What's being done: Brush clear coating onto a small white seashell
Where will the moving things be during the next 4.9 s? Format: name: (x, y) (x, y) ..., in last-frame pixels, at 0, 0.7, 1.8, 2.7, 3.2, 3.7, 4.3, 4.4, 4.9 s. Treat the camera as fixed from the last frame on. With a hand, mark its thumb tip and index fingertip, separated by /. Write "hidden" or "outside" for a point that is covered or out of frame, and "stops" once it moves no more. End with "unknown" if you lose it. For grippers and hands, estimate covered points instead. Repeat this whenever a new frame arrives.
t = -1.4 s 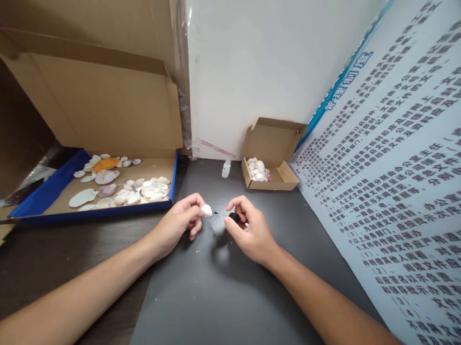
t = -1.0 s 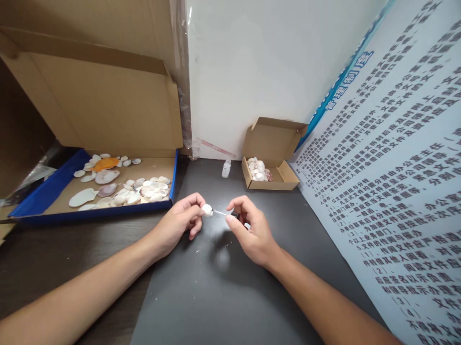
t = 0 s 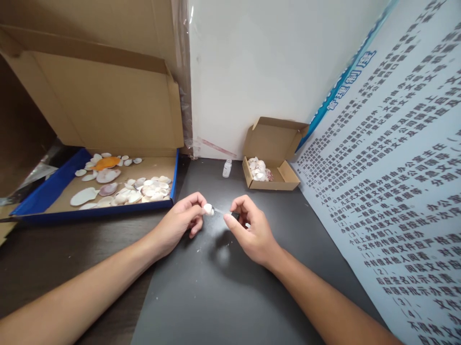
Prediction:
right hand: (225, 218)/(231, 215) (223, 223)/(228, 218) (224, 222)/(225, 217) (222, 224)/(222, 220) (224, 225)/(221, 221) (227, 220)/(228, 215) stops

